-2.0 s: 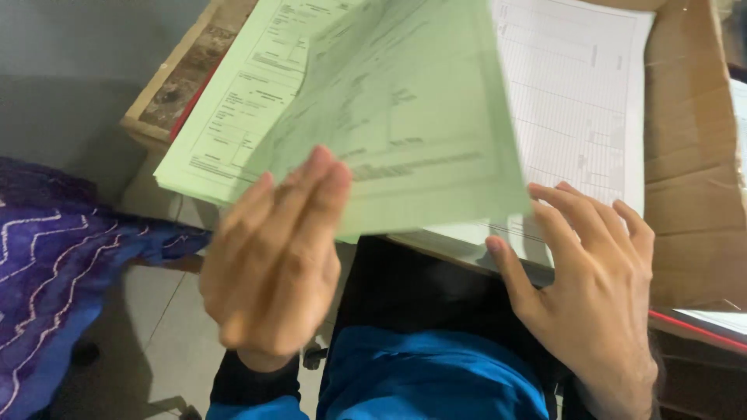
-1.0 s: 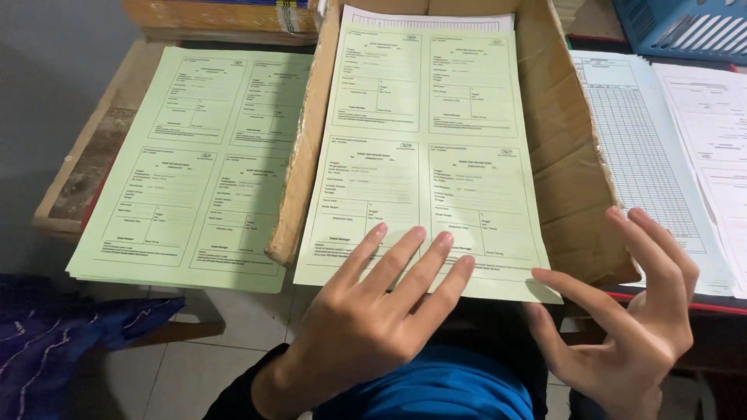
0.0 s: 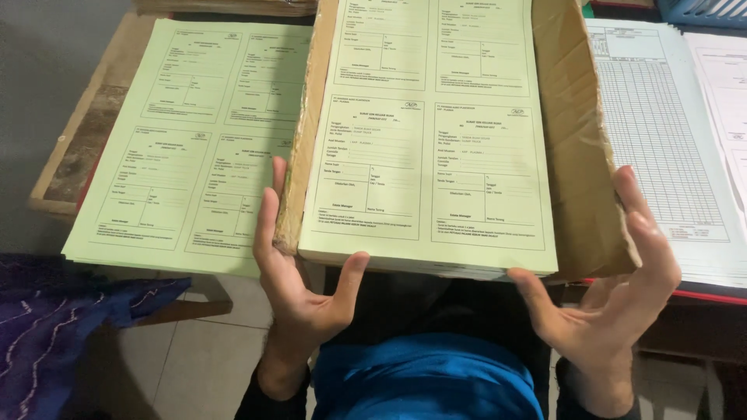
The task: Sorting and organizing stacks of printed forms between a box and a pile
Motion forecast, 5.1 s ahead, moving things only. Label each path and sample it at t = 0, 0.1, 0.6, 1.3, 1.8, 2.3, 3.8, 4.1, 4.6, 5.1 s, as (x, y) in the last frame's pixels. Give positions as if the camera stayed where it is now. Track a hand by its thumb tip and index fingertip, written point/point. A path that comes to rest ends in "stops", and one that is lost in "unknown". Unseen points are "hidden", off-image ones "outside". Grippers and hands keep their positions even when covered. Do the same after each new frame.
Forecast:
pale blue grid sheet: (659, 140) (659, 140) (659, 140) (659, 140) (659, 140) (670, 140) (587, 129) (434, 134) (412, 118) (435, 102)
left hand: (360, 252)/(268, 189) (362, 252)/(267, 190) (357, 251)/(263, 197) (354, 251)/(268, 203) (352, 252)/(267, 201) (352, 252)/(267, 201) (355, 265)/(268, 198) (331, 310)/(259, 207) (350, 282)/(261, 206) (349, 250)/(276, 200)
right hand: (510, 272)/(638, 221) (497, 281)/(604, 216) (583, 312)/(593, 221) (570, 265)/(578, 232) (574, 252)/(591, 260) (554, 256)/(584, 184) (642, 270)/(625, 193) (445, 279)/(380, 239) (392, 280)/(384, 233) (641, 318)/(647, 327)

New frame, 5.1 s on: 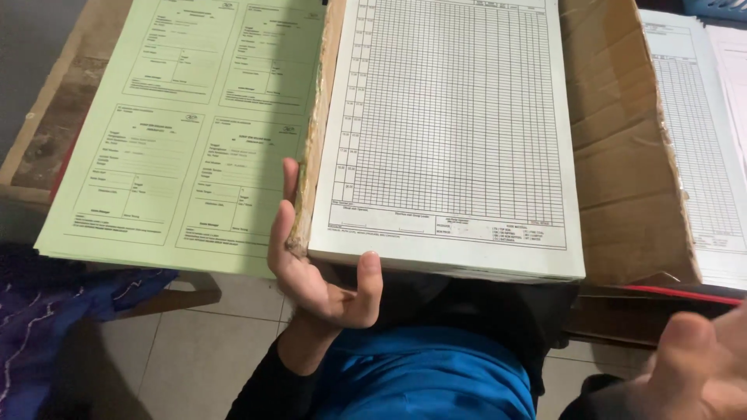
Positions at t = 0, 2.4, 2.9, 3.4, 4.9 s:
white four-panel form sheet: (735, 99) (735, 99) (665, 142) (628, 164) (449, 99)
open cardboard box: (484, 117) (500, 132) (493, 114) stops
left hand: (365, 256)/(288, 203) (371, 257)/(285, 222) (372, 287)/(264, 257) (427, 241)/(445, 227) (439, 303)/(387, 226)

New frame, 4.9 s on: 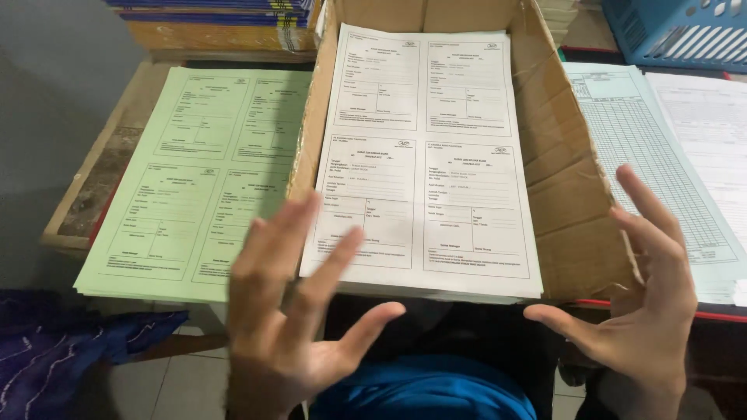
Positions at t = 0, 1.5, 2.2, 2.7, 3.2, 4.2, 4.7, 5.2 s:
green printed form sheet: (226, 163) (226, 163) (226, 163) (226, 163) (224, 180) (428, 151) (423, 138) (423, 138)
left hand: (410, 307)/(356, 238) (363, 291)/(308, 232) (222, 302)/(206, 253) (245, 262)/(206, 220) (144, 296)/(165, 232) (459, 282)/(483, 251) (374, 295)/(306, 279) (380, 263)/(304, 226)
right hand: (528, 315)/(602, 217) (650, 292)/(657, 221) (493, 253)/(510, 240) (490, 253)/(509, 238) (492, 252)/(507, 242) (541, 314)/(571, 291) (510, 287)/(606, 270) (516, 301)/(586, 253)

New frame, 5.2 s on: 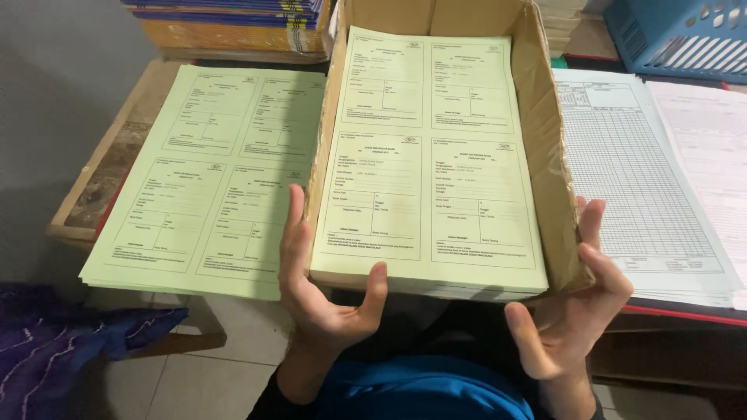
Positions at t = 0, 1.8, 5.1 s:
pale blue grid sheet: (630, 169) (573, 162) (436, 151)
open cardboard box: (444, 142) (434, 143) (454, 170)
left hand: (380, 263)/(306, 224) (368, 275)/(309, 229) (471, 249)/(460, 232)
right hand: (514, 304)/(584, 257) (642, 278)/(623, 231) unknown

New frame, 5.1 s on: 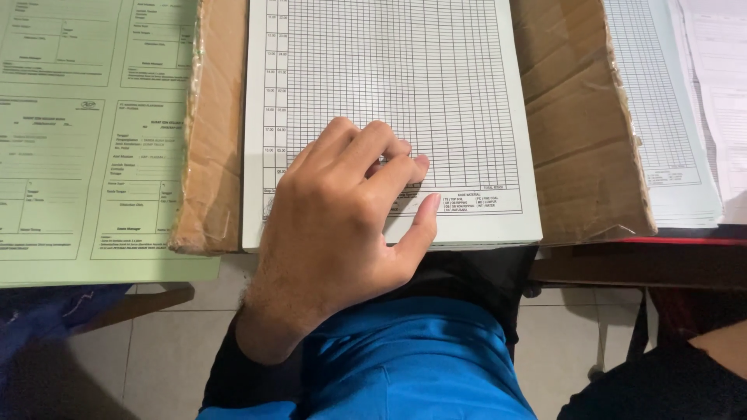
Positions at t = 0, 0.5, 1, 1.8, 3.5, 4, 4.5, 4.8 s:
white two-panel form sheet: (724, 93) (735, 81) (740, 76) (728, 111) hidden (491, 152) (381, 139) (374, 59)
left hand: (435, 195)/(419, 174) (433, 196)/(413, 179) (435, 197)/(416, 181) (432, 176)/(425, 169) (346, 94)/outside outside (518, 380)/(524, 342) (468, 266)/(498, 230)

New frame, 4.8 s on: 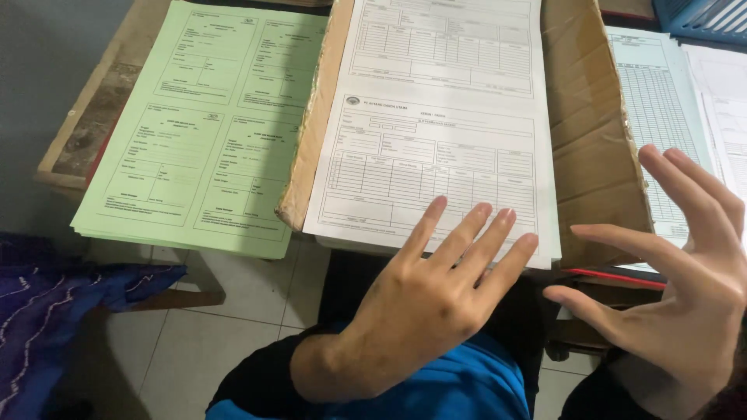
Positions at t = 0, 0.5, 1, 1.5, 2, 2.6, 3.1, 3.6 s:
green printed form sheet: (229, 112) (229, 112) (229, 112) (229, 112) (234, 117) (260, 99) (432, 100) (451, 108)
left hand: (503, 265)/(531, 239) (394, 249)/(264, 159) (393, 231)/(321, 169) (261, 221)/(213, 157) (220, 204)/(190, 159) (182, 166)/(171, 161) (482, 239)/(492, 220) (445, 232)/(457, 127)
right hand: (543, 282)/(583, 224) (505, 288)/(612, 210) (495, 245)/(588, 223) (513, 224)/(554, 177) (533, 251)/(540, 235) (492, 239)/(500, 210) (537, 245)/(554, 196) (563, 209)/(567, 122)

